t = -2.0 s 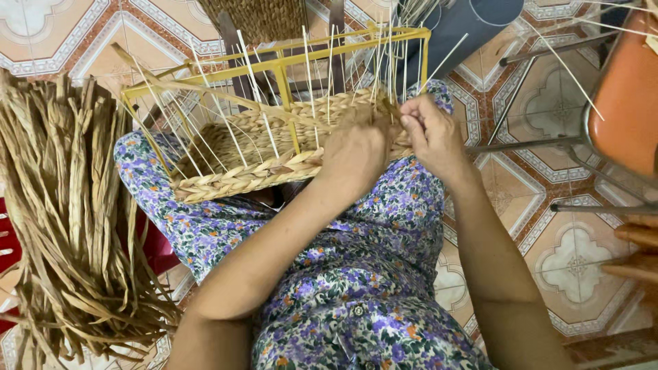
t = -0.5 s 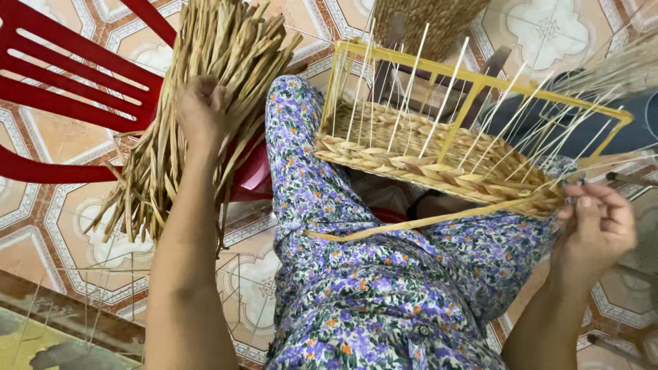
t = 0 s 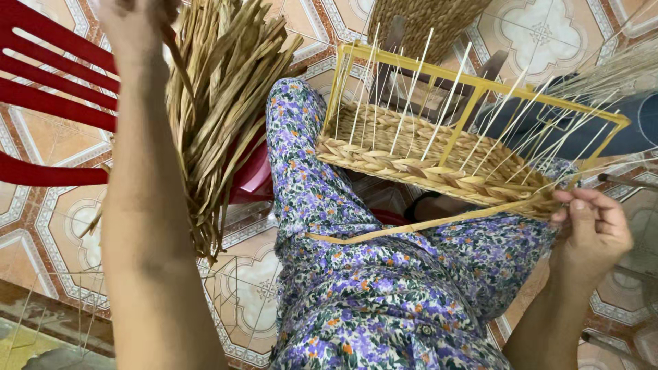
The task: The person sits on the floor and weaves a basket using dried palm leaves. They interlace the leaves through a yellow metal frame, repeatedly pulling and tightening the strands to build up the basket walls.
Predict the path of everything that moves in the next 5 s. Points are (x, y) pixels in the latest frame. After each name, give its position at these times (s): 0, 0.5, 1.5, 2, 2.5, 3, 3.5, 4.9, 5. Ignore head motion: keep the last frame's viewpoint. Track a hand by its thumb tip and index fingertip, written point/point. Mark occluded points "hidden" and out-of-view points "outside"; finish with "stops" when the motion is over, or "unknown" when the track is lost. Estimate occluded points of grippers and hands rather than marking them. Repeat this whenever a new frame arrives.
partly woven basket with yellow metal frame: (454, 139) (455, 137) (458, 130) (458, 130) (458, 130) (458, 130) (446, 130) (438, 129) (444, 128)
dried palm leaf strand: (179, 64) (172, 85) (148, 163) (357, 178) (383, 196) (352, 185) (517, 194) (500, 191) (495, 187)
dried palm leaf strand: hidden hidden (210, 50) (307, 148) hidden hidden hidden hidden hidden
right hand: (575, 202)/(576, 199) (554, 195)/(552, 191) (463, 179)/(447, 166) (376, 142)/(364, 143) (392, 171)/(385, 169) (411, 189)/(406, 170) (558, 201)/(568, 187) (567, 181)/(559, 183) (548, 186)/(543, 183)

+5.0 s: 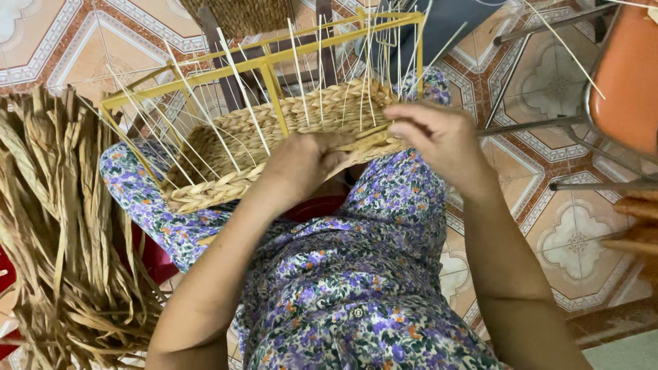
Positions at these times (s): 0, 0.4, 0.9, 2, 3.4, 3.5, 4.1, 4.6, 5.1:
dried palm leaf strand: (355, 144) (283, 111) (284, 84) (246, 136) (242, 148) (242, 149) (306, 162) hidden hidden
long dried palm leaf weaving strand: (261, 233) (261, 233) (360, 203) hidden (235, 82) (236, 88) (320, 180) hidden hidden
left hand: (347, 155)/(353, 136) (366, 141)/(351, 136) (379, 124)/(377, 121) (354, 159)/(347, 142) (337, 152)/(329, 131) (332, 163)/(328, 155) (292, 200)/(268, 174) (301, 171)/(302, 160) (346, 121)/(349, 128)
right hand: (394, 116)/(390, 115) (374, 119)/(379, 117) (383, 117)/(373, 114) (363, 124)/(366, 124) (363, 133)/(355, 129) (362, 129)/(358, 125) (361, 123)/(358, 116) (350, 150)/(345, 131) (363, 123)/(361, 122)

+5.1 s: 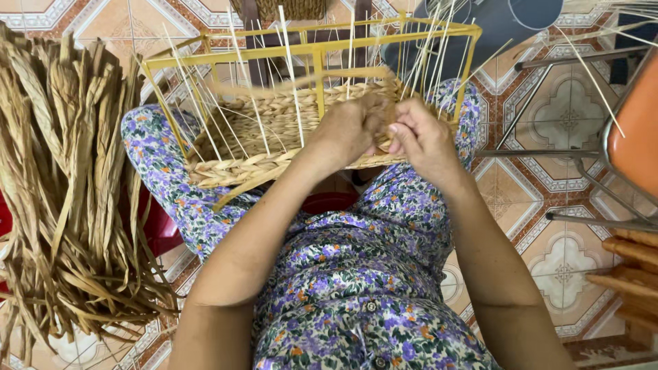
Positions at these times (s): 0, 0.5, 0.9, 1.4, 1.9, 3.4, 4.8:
partly woven basket with yellow metal frame: (313, 105) (312, 105) (312, 105) (315, 104) (316, 104) (319, 100) (326, 100)
left hand: (380, 115)/(380, 123) (371, 175)/(368, 124) (340, 149)/(342, 133) (370, 107)/(367, 112) (349, 170)/(347, 130) (310, 159)/(309, 137) (317, 121)/(320, 103)
right hand: (394, 120)/(392, 118) (386, 131)/(373, 129) (376, 139)/(373, 129) (379, 122)/(377, 119) (368, 132)/(359, 127) (354, 126)/(347, 122) (338, 130)/(330, 119)

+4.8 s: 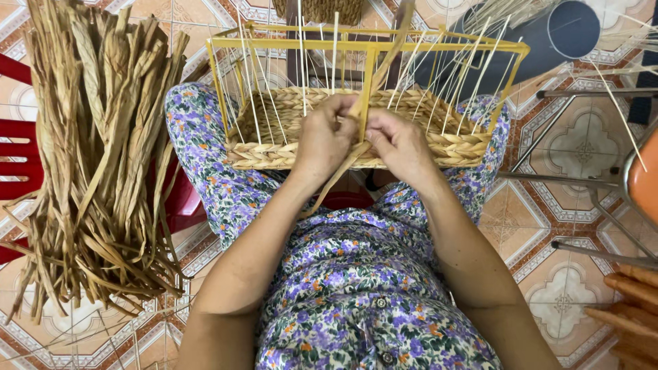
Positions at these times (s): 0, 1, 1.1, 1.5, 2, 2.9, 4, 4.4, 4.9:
dried palm leaf strand: hidden hidden hidden hidden hidden (105, 116) (308, 225) (306, 227) (309, 205)
dried palm leaf strand: hidden hidden hidden hidden hidden hidden hidden (95, 132) (290, 170)
left hand: (353, 121)/(358, 105) (317, 156)/(324, 129) (313, 156)/(306, 129) (351, 116)/(351, 109) (314, 160)/(307, 147) (98, 132)/(106, 135) (148, 127)/(143, 119) (90, 107)/(82, 108) (292, 167)/(289, 154)
right hand: (370, 133)/(364, 122) (349, 147)/(346, 131) (342, 141)/(342, 133) (363, 125)/(363, 122) (354, 134)/(352, 128) (397, 146)/(390, 139) (320, 172)/(310, 183) (321, 174)/(311, 176) (315, 172)/(315, 146)

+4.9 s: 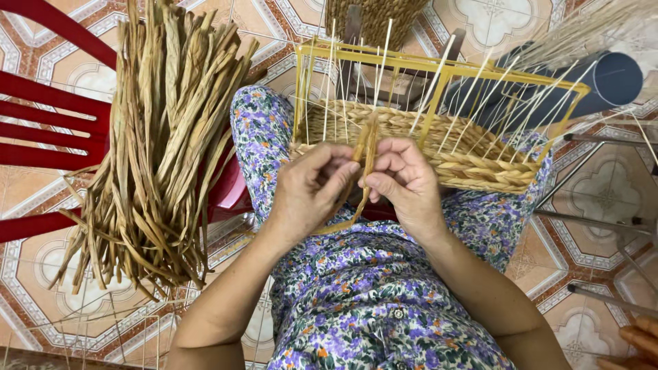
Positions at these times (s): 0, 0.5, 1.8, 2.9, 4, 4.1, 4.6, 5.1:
dried palm leaf strand: (360, 206) (376, 155) (315, 187) (310, 181) (314, 179) (322, 177) (366, 168) (297, 172)
dried palm leaf strand: (350, 170) (369, 154) (306, 196) (296, 177) (411, 105) (359, 131) (363, 150) (277, 171)
left hand: (352, 166)/(351, 154) (377, 160)/(375, 137) (396, 160)/(396, 151) (376, 173)/(393, 142) (397, 129)/(389, 133) (403, 141)/(401, 138) (362, 149)/(350, 145) (369, 159)/(367, 143)
right hand: (371, 175)/(375, 151) (373, 171)/(373, 163) (420, 168)/(423, 165) (401, 128)/(408, 130) (405, 137)/(403, 134) (400, 136)/(396, 135) (389, 135)/(392, 133) (391, 136)/(390, 129)

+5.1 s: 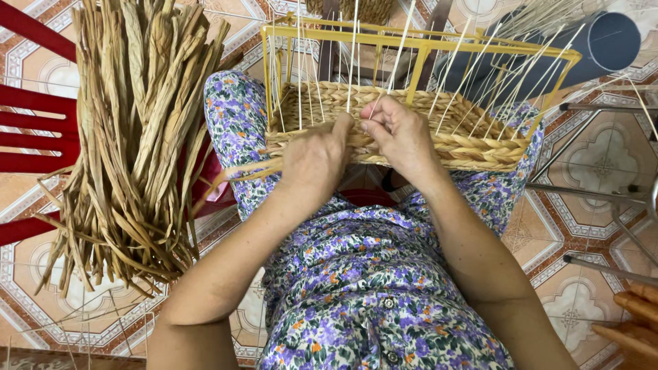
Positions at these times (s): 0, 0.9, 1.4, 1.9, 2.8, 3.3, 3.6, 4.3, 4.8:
dried palm leaf strand: (272, 166) (292, 102) (314, 145) (320, 146) hidden hidden (307, 145) (267, 121) (313, 178)
dried palm leaf strand: (252, 168) (288, 33) (304, 154) (232, 153) (234, 192) (236, 202) (234, 172) (227, 95) hidden
left hand: (346, 147)/(342, 130) (340, 98)/(342, 101) (298, 131)/(290, 122) (321, 146)/(310, 133) (315, 145)/(313, 132) (302, 163)/(308, 140) (304, 167)/(296, 145) (315, 134)/(307, 128) (296, 112)/(310, 95)
right hand: (368, 121)/(366, 114) (361, 125)/(357, 113) (351, 123)/(348, 119) (337, 143)/(333, 129) (335, 130)/(331, 129) (339, 112)/(339, 112) (324, 136)/(313, 122) (326, 125)/(327, 121) (324, 125)/(320, 124)

